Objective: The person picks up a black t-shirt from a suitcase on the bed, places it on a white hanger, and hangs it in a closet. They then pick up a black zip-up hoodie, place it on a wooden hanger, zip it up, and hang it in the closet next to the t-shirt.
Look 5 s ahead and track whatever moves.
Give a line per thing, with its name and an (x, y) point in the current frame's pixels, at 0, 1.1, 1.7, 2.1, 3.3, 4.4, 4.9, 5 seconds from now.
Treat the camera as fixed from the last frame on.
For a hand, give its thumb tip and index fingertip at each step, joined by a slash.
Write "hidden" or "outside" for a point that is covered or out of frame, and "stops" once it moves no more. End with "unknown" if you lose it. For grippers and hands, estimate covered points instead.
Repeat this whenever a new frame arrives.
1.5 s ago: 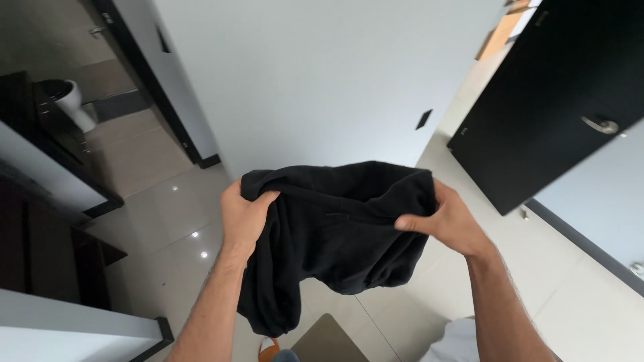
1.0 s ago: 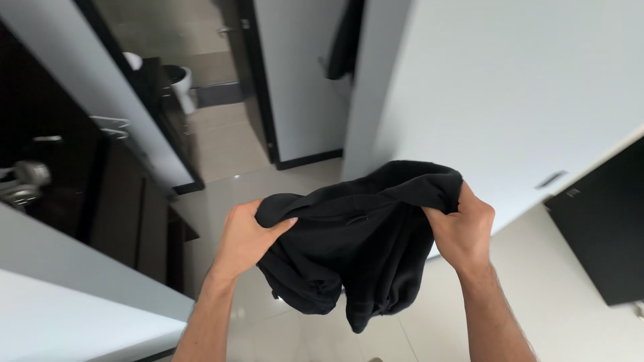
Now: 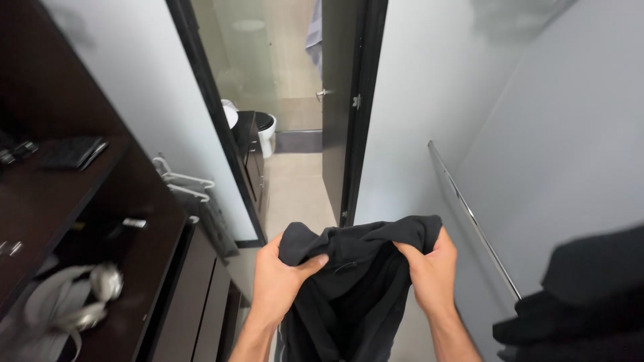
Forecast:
black zip-up hoodie: (350, 287) (381, 189) (434, 174) (455, 188) (411, 143) hidden hidden hidden
left hand: (324, 255)/(316, 246) (372, 168)/(372, 167) unknown
right hand: (396, 235)/(403, 228) (410, 191)/(420, 185) (429, 180)/(449, 175) (448, 199)/(484, 209) (532, 20)/(539, 20) outside outside outside

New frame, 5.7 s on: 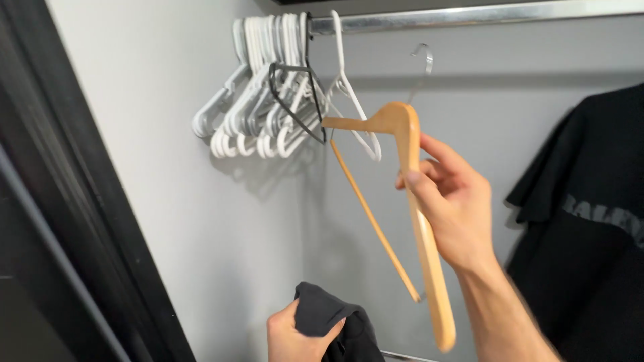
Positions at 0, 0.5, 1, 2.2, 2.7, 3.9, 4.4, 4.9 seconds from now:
black zip-up hoodie: (334, 322) outside outside outside outside outside outside (447, 281)
wooden hanger: (401, 161) (497, 324) outside (563, 346) (534, 308) (427, 289) (445, 277) (461, 152)
left hand: (342, 317)/(333, 305) (360, 319)/(353, 306) (382, 272)/(383, 277) (554, 334)/(525, 288) (517, 292)/(481, 261) (420, 286)/(402, 282) (434, 271)/(417, 260) (419, 178)/(406, 172)
right hand: (409, 173)/(411, 136) outside/(507, 343) outside outside outside (451, 352)/(461, 327) (472, 306)/(492, 298) (503, 184)/(538, 202)

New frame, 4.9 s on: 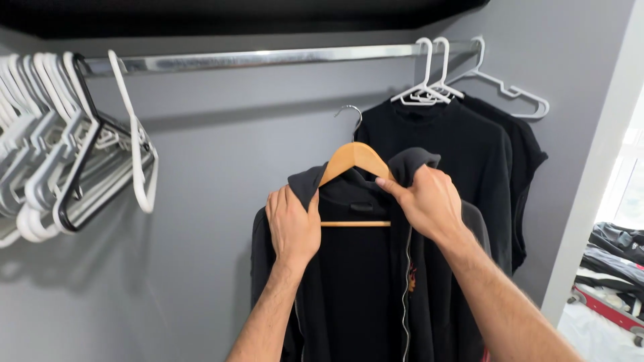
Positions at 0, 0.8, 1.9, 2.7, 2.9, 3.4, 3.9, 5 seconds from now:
black zip-up hoodie: (362, 271) (374, 208) (360, 223) (378, 216) (378, 218) (376, 233) (386, 245) (373, 261)
wooden hanger: (355, 163) (348, 80) (346, 131) (346, 131) (346, 131) hidden hidden hidden
left hand: (317, 191)/(303, 188) (318, 111)/(313, 114) (356, 223)/(355, 207) (359, 264)/(355, 266) (367, 282)/(360, 288) (336, 343)/(333, 350) outside outside
right hand: (380, 182)/(403, 190) (373, 97)/(397, 94) (400, 230)/(399, 227) (410, 279)/(412, 274) (410, 310)/(412, 311) outside outside outside

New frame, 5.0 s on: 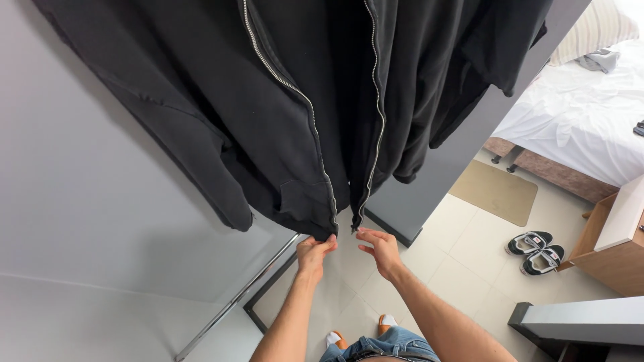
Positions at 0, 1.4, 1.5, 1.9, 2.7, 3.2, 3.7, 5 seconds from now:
black zip-up hoodie: (292, 106) (286, 128) (287, 128) (283, 125) (275, 133) (272, 139) (276, 136) (294, 113)
left hand: (335, 235)/(332, 236) (336, 245)/(331, 250) (338, 245)/(333, 250) (338, 249)/(336, 252) (328, 254)/(336, 256) (329, 263)/(329, 262) (335, 243)/(331, 238) (340, 225)/(338, 221)
right hand: (362, 232)/(357, 234) (355, 254)/(352, 258) (357, 255)/(353, 259) (362, 259)/(356, 266) (348, 272)/(345, 279) (349, 264)/(344, 268) (354, 245)/(348, 247) (349, 228)/(345, 229)

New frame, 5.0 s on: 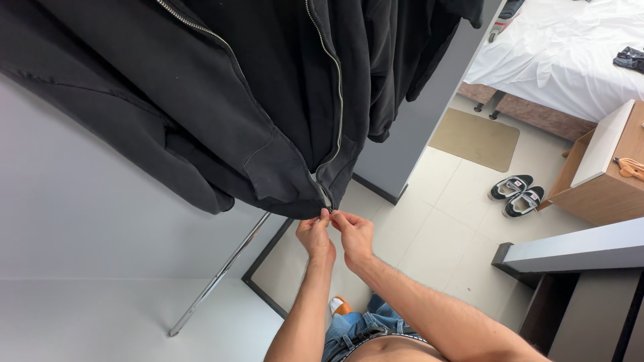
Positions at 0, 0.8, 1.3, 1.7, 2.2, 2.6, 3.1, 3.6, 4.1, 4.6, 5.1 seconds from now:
black zip-up hoodie: (252, 101) (247, 102) (247, 99) (252, 106) (259, 91) (242, 65) (206, 34) (148, 18) (121, 20) (119, 10) outside
left hand: (326, 211)/(323, 207) (329, 214)/(327, 210) (328, 216)/(325, 219) (328, 224)/(326, 220) (329, 221)/(325, 219) (331, 223)/(326, 227) (310, 162)/(294, 182) (236, 83)/(230, 96) (221, 78)/(216, 97) (23, 69)/outside outside
right hand: (334, 213)/(331, 215) (337, 214)/(335, 215) (337, 213)/(334, 213) (338, 224)/(335, 229) (329, 170)/(323, 180) (295, 95)/(288, 108) (229, 37)/(227, 55) outside outside outside outside

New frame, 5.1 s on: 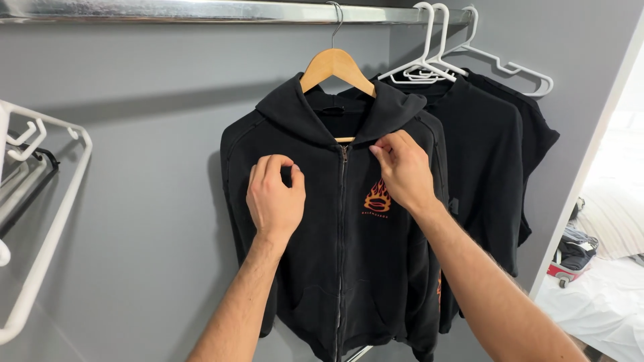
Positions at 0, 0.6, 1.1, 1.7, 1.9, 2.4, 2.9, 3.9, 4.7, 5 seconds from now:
black zip-up hoodie: (337, 221) (356, 224) (353, 224) (356, 212) (358, 212) (359, 219) (358, 213) (340, 227) (313, 268) (298, 265)
wooden hanger: (335, 66) (335, 66) (335, 66) (335, 66) (335, 66) (335, 66) (335, 66) (318, 62) (298, 81) (288, 81)
left hand: (295, 167)/(291, 166) (294, 173)/(289, 172) (298, 178)/(293, 175) (290, 183)/(285, 178) (283, 181)/(274, 170) (325, 86)/(294, 72) (292, 79)/(287, 87) (307, 94)/(312, 98) (276, 102)/(289, 117) (249, 100)/(249, 119)
right hand: (372, 150)/(379, 148) (403, 184)/(406, 178) (393, 146)/(395, 149) (371, 281)/(388, 281) (409, 211)/(408, 200) (436, 108)/(433, 82) (412, 66)/(398, 67) (385, 67)/(365, 74) (320, 108)/(325, 117) (335, 127)/(333, 129)

